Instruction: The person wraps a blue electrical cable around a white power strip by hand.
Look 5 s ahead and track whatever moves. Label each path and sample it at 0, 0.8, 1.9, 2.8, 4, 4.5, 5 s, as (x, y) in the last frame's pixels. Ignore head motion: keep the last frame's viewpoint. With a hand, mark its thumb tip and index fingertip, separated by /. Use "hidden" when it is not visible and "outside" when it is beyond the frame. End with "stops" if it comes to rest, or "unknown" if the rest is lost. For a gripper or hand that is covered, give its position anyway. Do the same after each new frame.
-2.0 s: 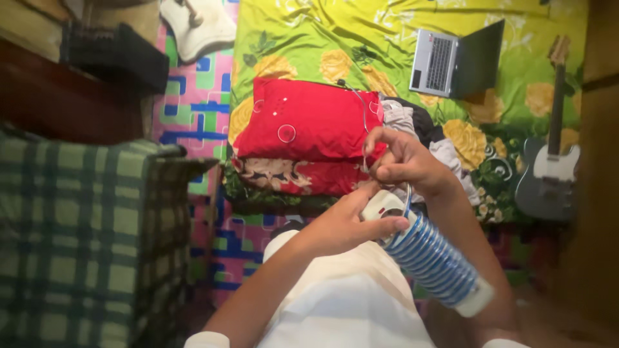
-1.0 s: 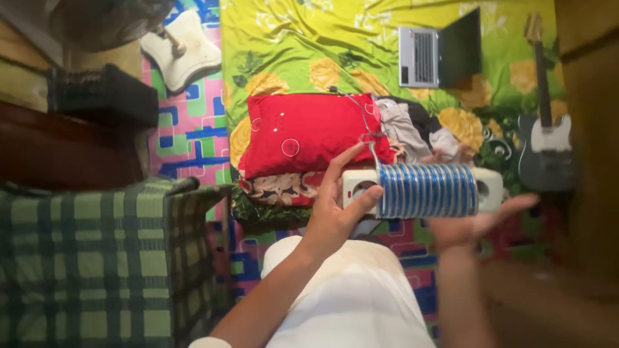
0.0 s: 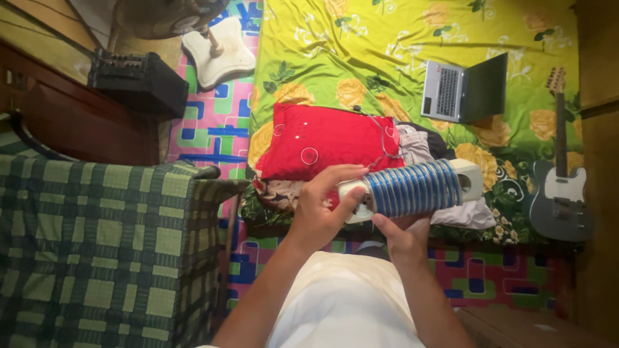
white power strip with blue cable: (411, 189) (418, 197) (445, 187) (401, 175) (407, 6) (434, 130) (401, 112)
left hand: (361, 191)/(363, 170) (347, 197)/(360, 185) (334, 185)/(370, 185) (351, 182)/(364, 161) (331, 38)/outside (372, 146)/(383, 112) (347, 132)/(351, 96)
right hand: (375, 218)/(409, 180) (383, 234)/(410, 192) (400, 207)/(426, 177) (359, 207)/(364, 194) (405, 225)/(390, 219) (367, 204)/(377, 177) (350, 193)/(357, 188)

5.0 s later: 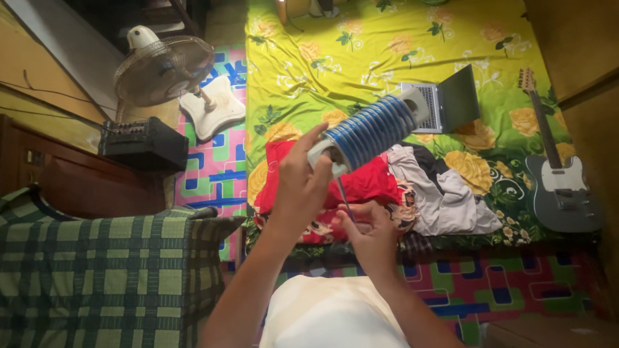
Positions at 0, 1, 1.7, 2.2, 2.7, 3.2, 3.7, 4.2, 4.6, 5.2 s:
white power strip with blue cable: (370, 133) (335, 157) (433, 276) (412, 216) (399, 203) (443, 200) (493, 185) (502, 150) (496, 151) (475, 196)
left hand: (323, 157)/(323, 126) (313, 169)/(304, 143) (390, 254)/(406, 236) (365, 221)/(366, 198) (364, 219)/(359, 195) (367, 196)/(386, 189) (407, 199)/(428, 199) (460, 228)/(457, 203) (463, 233)/(458, 223) (443, 202)/(439, 191)
right hand: (342, 214)/(348, 209) (417, 261)/(415, 243) (421, 170)/(426, 178) (403, 215)/(391, 201) (371, 234)/(389, 204) (398, 243)/(418, 207) (442, 215)/(467, 182) (447, 174)/(470, 150) (440, 174)/(453, 154) (441, 232)/(438, 200)

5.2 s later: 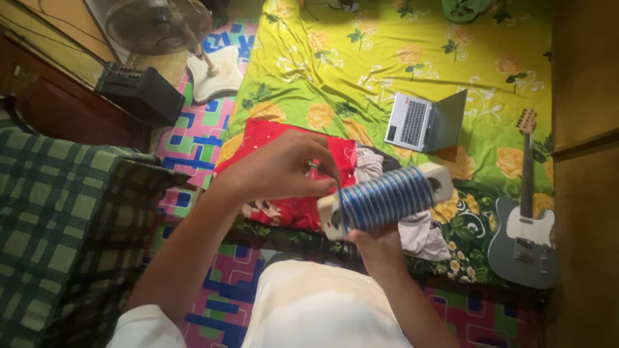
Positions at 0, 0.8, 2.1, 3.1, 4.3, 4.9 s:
white power strip with blue cable: (385, 199) (389, 199) (451, 203) (466, 160) (417, 205) (424, 200)
left hand: (330, 190)/(335, 179) (324, 201)/(321, 200) (346, 200)/(371, 204) (367, 259)/(361, 234) (343, 182)/(343, 184) (349, 170)/(344, 148)
right hand: (353, 231)/(367, 201) (359, 238)/(373, 195) (378, 215)/(417, 195) (408, 156)/(433, 147) (377, 234)/(393, 202) (375, 223)/(403, 192)

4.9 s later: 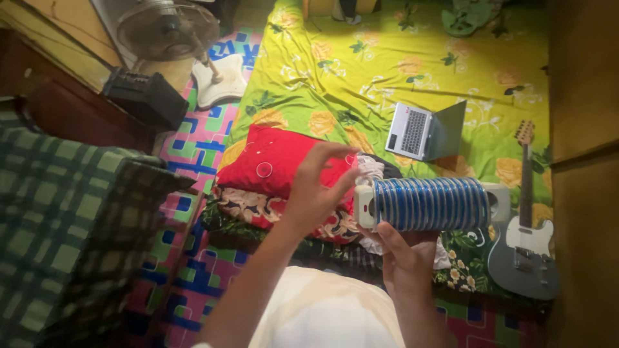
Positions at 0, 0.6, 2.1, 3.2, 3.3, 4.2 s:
white power strip with blue cable: (430, 204) (429, 204) (410, 213) (341, 108) (325, 99) (294, 209)
left hand: (357, 173)/(351, 151) (364, 220)/(361, 179) (361, 194)/(360, 160) (303, 107)/(281, 90) (288, 97)/(265, 82) (286, 201)/(279, 179)
right hand: (381, 226)/(409, 195) (363, 231)/(394, 200) (353, 219)/(365, 194) (334, 239)/(333, 238) (337, 254)/(334, 252) (402, 183)/(404, 180)

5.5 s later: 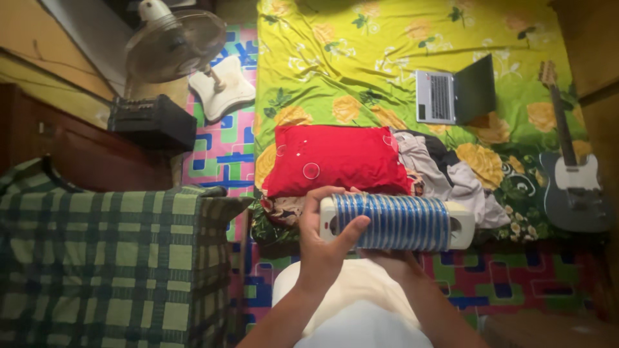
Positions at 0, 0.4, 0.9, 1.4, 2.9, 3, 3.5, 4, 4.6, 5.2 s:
white power strip with blue cable: (397, 221) (385, 210) (402, 218) (410, 188) (316, 114) (323, 130) (376, 233) (434, 226) (464, 201) (468, 182)
left hand: (365, 221)/(340, 193) (362, 218)/(328, 181) (369, 242)/(364, 194) (390, 216)/(372, 170) (315, 135)/(294, 101) (320, 149)/(304, 116) (358, 243)/(359, 207) (413, 239)/(413, 200) (464, 217)/(453, 177) (498, 207)/(476, 160)
right hand: (360, 242)/(363, 196) (366, 238)/(372, 206) (374, 251)/(383, 203) (375, 225)/(384, 194) (435, 232)/(430, 210) (448, 222)/(442, 207) (475, 145)/(475, 147) (411, 180)/(405, 189) (425, 214)/(424, 193) (446, 195)/(441, 186)

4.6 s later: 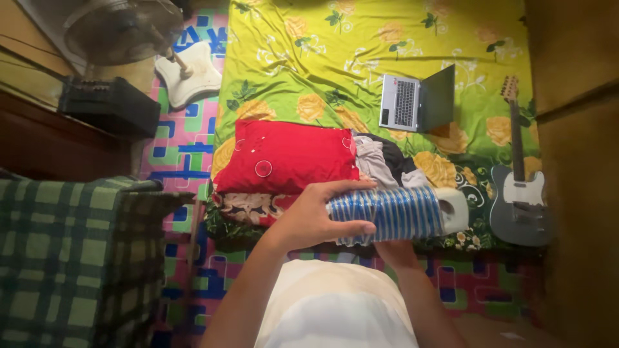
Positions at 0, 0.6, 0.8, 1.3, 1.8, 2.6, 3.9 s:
white power strip with blue cable: (392, 215) (399, 196) (396, 185) (376, 155) (357, 144) (346, 117) (376, 179)
left hand: (369, 234)/(372, 191) (400, 227)/(390, 177) (398, 220)/(384, 168) (388, 194)/(367, 143) (371, 184)/(340, 138) (358, 158)/(330, 110) (368, 199)/(359, 159)
right hand: (363, 223)/(367, 202) (388, 206)/(386, 196) (391, 215)/(380, 219) (387, 232)/(376, 233) (406, 213)/(398, 219) (433, 227)/(418, 230) (531, 256)/(513, 249)

